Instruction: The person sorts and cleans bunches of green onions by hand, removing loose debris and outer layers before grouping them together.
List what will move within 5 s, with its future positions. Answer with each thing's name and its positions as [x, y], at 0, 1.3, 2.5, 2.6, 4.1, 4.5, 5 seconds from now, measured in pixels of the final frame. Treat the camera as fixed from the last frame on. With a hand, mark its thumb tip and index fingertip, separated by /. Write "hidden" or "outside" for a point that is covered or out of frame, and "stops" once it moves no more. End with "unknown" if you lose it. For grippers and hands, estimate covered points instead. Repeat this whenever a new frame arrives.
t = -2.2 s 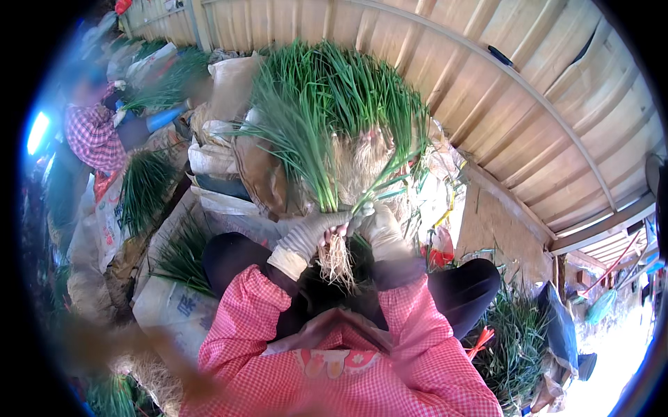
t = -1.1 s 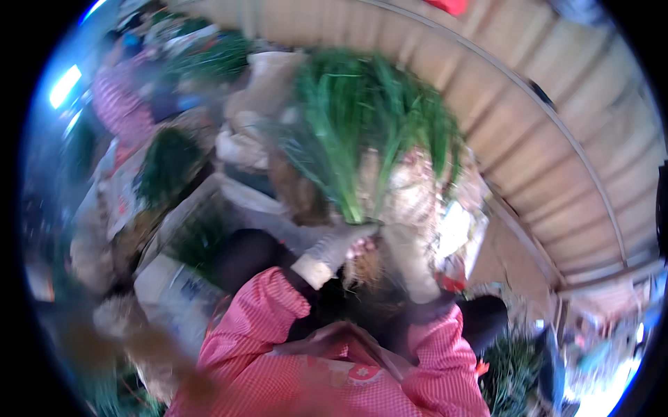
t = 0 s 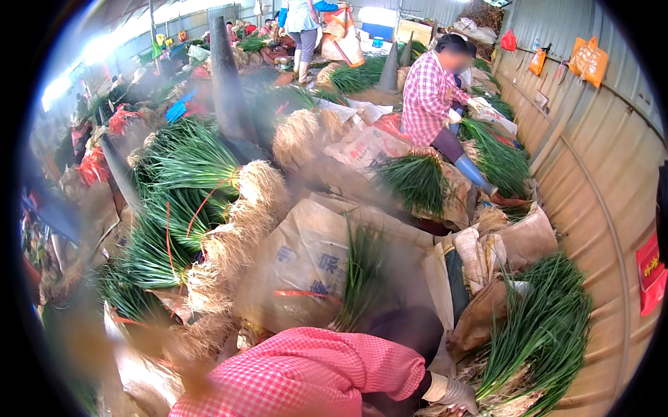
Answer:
thick bunch of green onions: [501, 360] [499, 366] [517, 361] [521, 351] [512, 368] [505, 358] [486, 379]
left hand: [479, 412]/[483, 406] [473, 410]/[457, 409] [495, 380]/[494, 384] [501, 367]/[502, 371] [489, 396]/[480, 401] [494, 389]/[491, 393] [464, 416]/[453, 416]
right hand: [491, 380]/[490, 375] [489, 408]/[485, 407] outside outside outside outside outside

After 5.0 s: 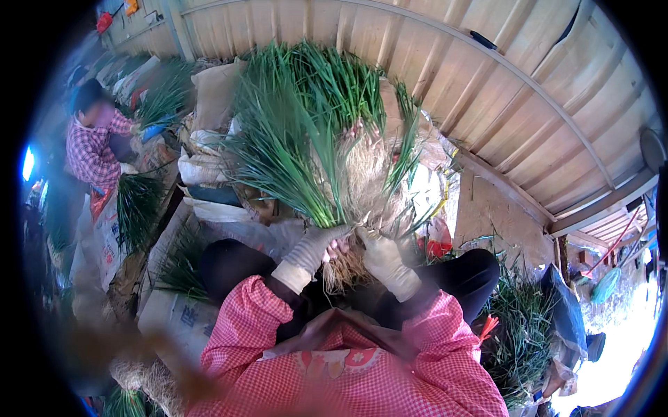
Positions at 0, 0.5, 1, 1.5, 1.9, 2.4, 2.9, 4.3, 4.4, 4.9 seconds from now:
thick bunch of green onions: [308, 196] [298, 190] [311, 202] [297, 182] [299, 184] [302, 193] [303, 184] [292, 170] [302, 169] [289, 174]
left hand: [348, 226]/[347, 236] [335, 228]/[332, 240] [345, 228]/[341, 239] [338, 197]/[332, 211] [336, 199]/[334, 214] [336, 211]/[331, 223] [344, 207]/[333, 219] [332, 193]/[335, 194] [341, 194]/[344, 195] [344, 217]/[347, 217]
right hand: [359, 242]/[361, 231] [332, 206]/[337, 198] [403, 200]/[395, 201] [409, 227]/[408, 231] [396, 196]/[395, 200] [398, 186]/[393, 183] [363, 201]/[354, 206] [410, 138]/[400, 132] [385, 157]/[379, 149] [387, 164]/[383, 167]

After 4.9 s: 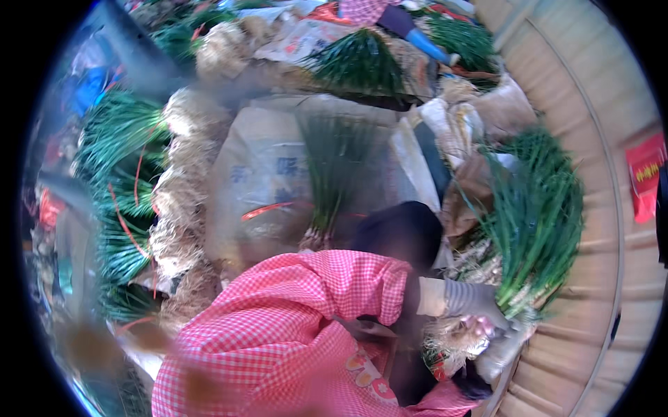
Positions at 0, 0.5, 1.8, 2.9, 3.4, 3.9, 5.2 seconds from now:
thick bunch of green onions: [522, 266] [371, 154] [340, 151] stops
small bunch of green onions: hidden hidden hidden [536, 329] [520, 313] [526, 314] [508, 286]
left hand: [506, 330]/[499, 325] [375, 202]/[369, 208] [486, 251]/[503, 238] [527, 290]/[523, 301] [531, 294]/[529, 298] [516, 296]/[514, 292] [477, 287]/[480, 285]
right hand: [527, 319]/[521, 315] [550, 320]/[551, 314] [568, 322]/[559, 308] [512, 350]/[514, 348] [493, 321]/[497, 329] [499, 322]/[497, 323] [486, 308]/[494, 298]

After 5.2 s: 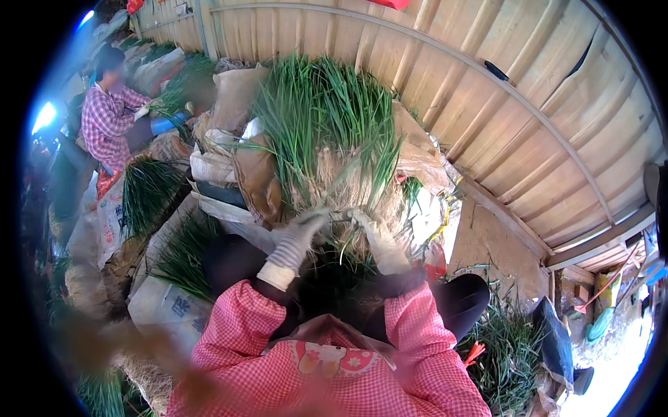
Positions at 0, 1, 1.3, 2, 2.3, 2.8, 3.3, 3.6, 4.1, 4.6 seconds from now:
small bunch of green onions: [350, 190] [333, 217] [331, 210] [342, 211] [331, 201] [333, 198] [275, 175] [292, 183] [292, 186] [307, 201]
left hand: [328, 223]/[334, 216] [347, 240]/[349, 239] [346, 239]/[347, 229] [348, 237]/[343, 231] [328, 222]/[333, 220] [340, 238]/[338, 233] [305, 197]/[319, 191] [316, 206]/[332, 204] [324, 214]/[331, 210] [329, 223]/[333, 232]
right hand: [354, 223]/[353, 209] [404, 221]/[402, 217] [376, 225]/[385, 217] [364, 210]/[363, 208] [428, 232]/[431, 228] [331, 220]/[339, 201] [360, 153]/[372, 153] [394, 146]/[396, 145] [354, 186]/[352, 183] [346, 185]/[344, 189]

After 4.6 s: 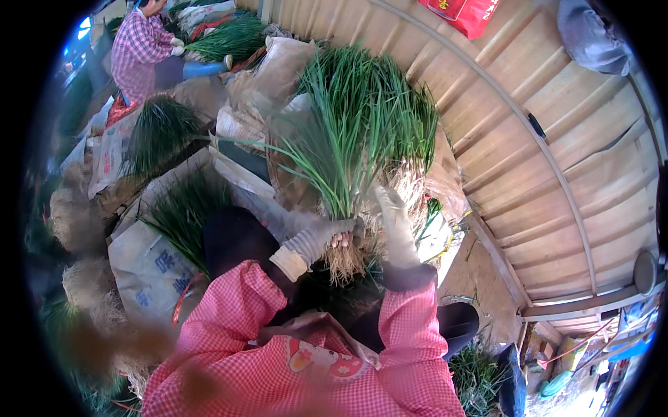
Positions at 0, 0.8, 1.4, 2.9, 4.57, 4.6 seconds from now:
small bunch of green onions: [337, 193] [345, 196] [347, 196] [338, 187] [306, 167] [311, 171]
left hand: [353, 221]/[353, 231] [356, 228]/[350, 239] [358, 222]/[355, 231] [350, 224]/[355, 226] [325, 193]/[337, 189] [329, 196]/[339, 193]
right hand: [382, 189]/[377, 192] [375, 197]/[369, 196] [391, 222]/[382, 219] [403, 174]/[408, 170] [391, 214]/[403, 214] [394, 203]/[409, 205]

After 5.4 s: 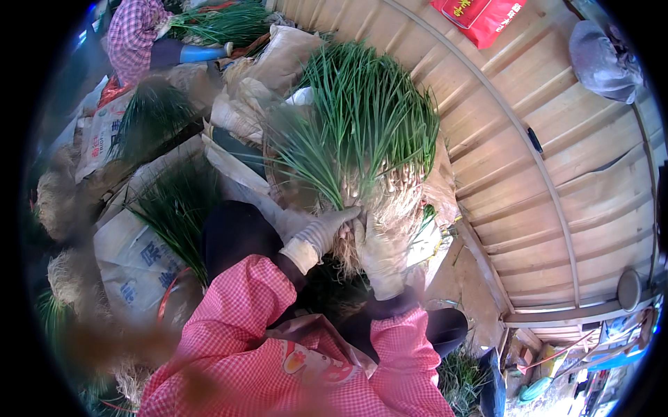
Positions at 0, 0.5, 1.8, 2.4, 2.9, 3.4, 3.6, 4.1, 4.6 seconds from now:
left hand: [359, 208]/[355, 219] [351, 214]/[353, 221] [345, 218]/[342, 223] [345, 211]/[346, 215] [336, 223]/[337, 226] [335, 248]/[342, 233] [335, 224]/[337, 218] [339, 211]/[343, 210] [343, 226]/[338, 231]
right hand: [365, 220]/[376, 207] [356, 195]/[364, 177] [366, 211]/[372, 199] [401, 230]/[399, 231] [344, 200]/[349, 206] [332, 243]/[343, 218] [362, 212]/[360, 196] [389, 162]/[389, 169] [349, 201]/[353, 202]

